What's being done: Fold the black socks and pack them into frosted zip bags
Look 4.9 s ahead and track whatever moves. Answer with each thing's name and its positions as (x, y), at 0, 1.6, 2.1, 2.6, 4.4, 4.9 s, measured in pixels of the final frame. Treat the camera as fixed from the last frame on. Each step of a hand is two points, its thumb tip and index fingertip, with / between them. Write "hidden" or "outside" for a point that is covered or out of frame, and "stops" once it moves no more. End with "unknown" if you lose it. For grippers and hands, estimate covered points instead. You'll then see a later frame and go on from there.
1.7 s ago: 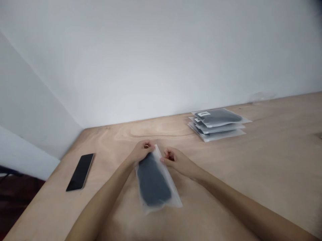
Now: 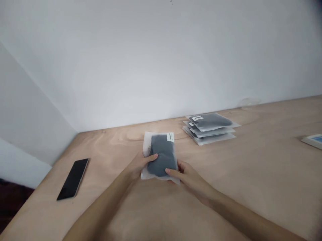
frosted zip bag with white label: (162, 156) hidden (192, 127) (174, 132) (174, 160) (174, 162)
stack of packed frosted bags: (210, 129) hidden (192, 136) (178, 141) (173, 145) (174, 148)
left hand: (161, 155)/(161, 150) (169, 167)/(174, 157) (157, 146)/(159, 145) (167, 130)/(163, 131) (162, 158)/(152, 132) (164, 159)/(155, 141)

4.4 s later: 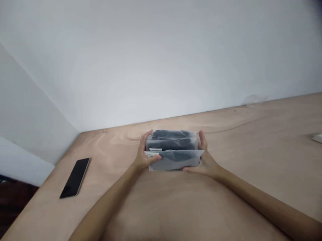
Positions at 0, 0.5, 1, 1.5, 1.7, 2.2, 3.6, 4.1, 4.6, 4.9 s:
frosted zip bag with white label: (174, 160) (174, 162) (173, 163) (173, 161) (172, 162) (172, 160) (169, 151) (168, 162) (174, 173) (182, 163)
stack of packed frosted bags: (173, 145) (175, 148) (172, 148) (171, 147) (170, 147) (170, 146) (170, 152) (168, 160) (174, 171) (179, 165)
left hand: (161, 159)/(151, 131) (164, 159)/(155, 141) (162, 167)/(142, 132) (163, 162)/(148, 133) (163, 164)/(149, 135) (163, 160)/(151, 138) (160, 144)/(159, 141) (157, 151)/(157, 145) (168, 153)/(166, 143) (147, 133)/(153, 137)
right hand: (182, 168)/(198, 131) (181, 165)/(186, 145) (181, 171)/(198, 136) (179, 164)/(190, 134) (178, 164)/(187, 134) (177, 162)/(189, 131) (176, 151)/(175, 132) (188, 137)/(176, 136) (172, 163)/(158, 148) (180, 156)/(170, 146)

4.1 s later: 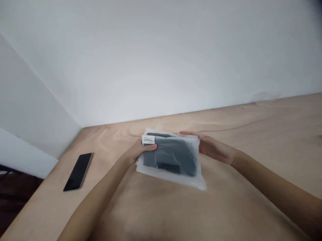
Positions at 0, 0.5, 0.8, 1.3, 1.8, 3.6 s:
frosted zip bag with white label: (170, 159) (177, 169) (185, 160) (170, 150) (169, 151) (162, 133)
stack of packed frosted bags: (171, 156) (177, 168) (182, 161) (169, 148) (168, 149) (163, 137)
left hand: (159, 147)/(159, 141) (171, 149)/(169, 139) (149, 129)/(155, 133) (163, 132)/(162, 129) (166, 133)/(162, 132) (154, 134)/(154, 133)
right hand: (193, 134)/(179, 133) (175, 159)/(161, 144) (183, 152)/(173, 143) (168, 149)/(166, 133) (166, 145)/(167, 134) (192, 123)/(181, 129)

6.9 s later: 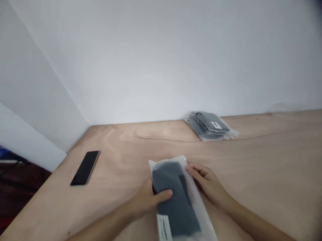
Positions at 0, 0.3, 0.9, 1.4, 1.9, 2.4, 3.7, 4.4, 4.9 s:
frosted zip bag with white label: (177, 199) (181, 206) (172, 223) (165, 212) (145, 186) (162, 212) (113, 142) (96, 135) (96, 135)
black fabric garment: hidden hidden hidden hidden hidden hidden (184, 157) (185, 159) (167, 190)
left hand: (173, 191)/(171, 179) (154, 165)/(162, 178) (171, 179)/(162, 187) (157, 163)/(150, 171) (141, 150)/(136, 157) (158, 164)/(154, 173) (103, 131)/(104, 132) (136, 145)/(135, 147) (166, 176)/(166, 171)
right hand: (185, 164)/(186, 176) (183, 173)/(180, 175) (168, 175)/(171, 185) (167, 181)/(172, 186) (168, 185)/(172, 193) (167, 190)/(169, 198) (187, 151)/(195, 159) (185, 154)/(184, 154) (180, 213)/(169, 185)

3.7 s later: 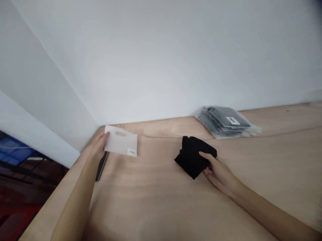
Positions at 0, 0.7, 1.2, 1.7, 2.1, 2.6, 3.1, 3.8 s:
frosted zip bag with white label: (121, 141) (104, 135) stops
black fabric garment: (194, 157) (197, 159) (176, 191) (197, 198) (198, 212) (194, 210) (188, 201) (185, 201)
left hand: (111, 131)/(112, 132) (143, 145)/(142, 146) (174, 176)/(175, 171) (178, 208)/(178, 185) (153, 199)/(156, 179) (146, 212)/(152, 197) (141, 158)/(140, 159) (142, 206)/(146, 211)
right hand: (197, 151)/(207, 159) (195, 153)/(194, 154) (190, 216)/(177, 186) (229, 165)/(223, 167) (258, 207)/(250, 195) (204, 193)/(201, 194) (205, 180)/(198, 175) (222, 203)/(209, 192)

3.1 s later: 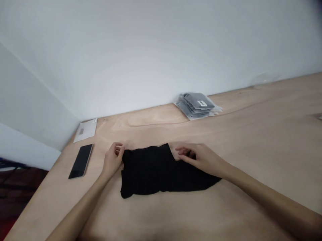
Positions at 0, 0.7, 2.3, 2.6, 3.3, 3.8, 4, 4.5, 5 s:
black fabric garment: (164, 172) (159, 170) (172, 188) (171, 181) stops
frosted zip bag with Rockbros logo: (198, 101) (198, 101) (198, 101) (198, 101) (195, 100) (189, 111) (173, 143) (163, 133) (176, 147)
left hand: (124, 146)/(123, 148) (126, 186)/(130, 190) (141, 152)/(140, 155) (138, 142)/(138, 145) (150, 203)/(152, 168) (154, 151)/(146, 120) (174, 144)/(166, 125) (157, 127)/(158, 128) (153, 131)/(156, 125)
right hand: (178, 154)/(174, 152) (191, 169)/(182, 163) unknown

